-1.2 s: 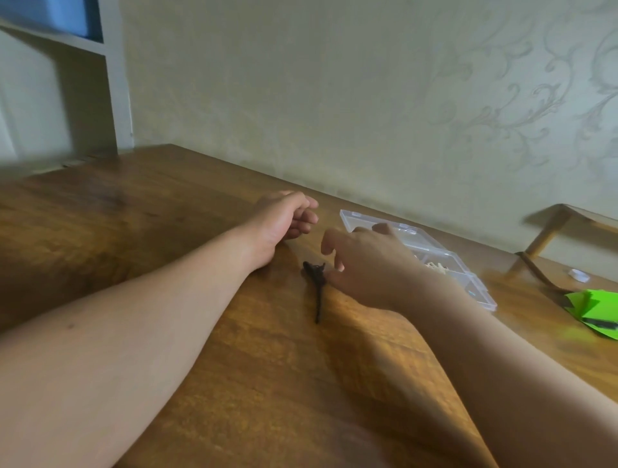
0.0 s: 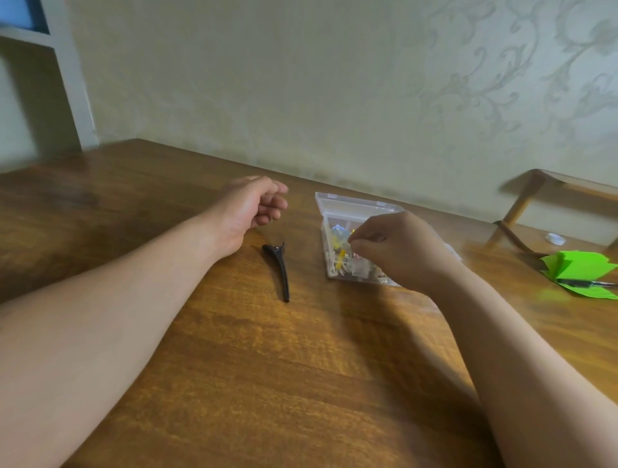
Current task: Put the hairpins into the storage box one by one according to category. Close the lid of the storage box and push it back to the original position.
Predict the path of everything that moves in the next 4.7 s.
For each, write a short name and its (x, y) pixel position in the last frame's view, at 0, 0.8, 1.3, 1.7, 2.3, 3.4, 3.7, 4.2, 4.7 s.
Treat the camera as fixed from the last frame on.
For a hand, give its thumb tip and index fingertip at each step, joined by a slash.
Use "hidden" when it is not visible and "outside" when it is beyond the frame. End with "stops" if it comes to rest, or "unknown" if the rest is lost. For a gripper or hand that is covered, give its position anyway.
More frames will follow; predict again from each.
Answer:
long black hair clip: (281, 269) (253, 278) (298, 196) (392, 192) (365, 246) (369, 249) (369, 249) (369, 249) hidden
clear plastic storage box with hinged lid: (359, 253) (359, 253) (359, 253) (359, 253) (359, 253) (359, 253) (378, 251) (384, 249) (385, 254)
left hand: (271, 190)/(286, 192) (267, 186)/(282, 187) (268, 185)/(282, 188) (267, 188)/(283, 188) (268, 190)/(284, 191) (312, 207)/(318, 209) (331, 203)/(331, 213) (325, 167)/(332, 186) (362, 254)/(339, 222)
right hand: (357, 241)/(349, 243) (269, 274)/(273, 267) (324, 212)/(302, 228) (407, 198)/(389, 211) (370, 240)/(363, 241) (445, 212)/(434, 231) (438, 228)/(429, 242) (466, 208)/(443, 215) (416, 285)/(422, 251)

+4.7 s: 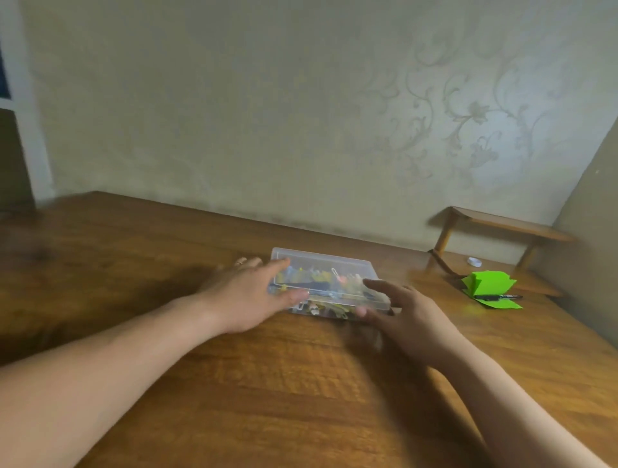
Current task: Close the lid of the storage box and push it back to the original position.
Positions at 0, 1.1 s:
clear plastic storage box with hinged lid: (326, 287) (167, 211)
left hand: (309, 289)/(292, 261) (148, 221)/(143, 194)
right hand: (355, 311)/(361, 281) (185, 224)/(203, 209)

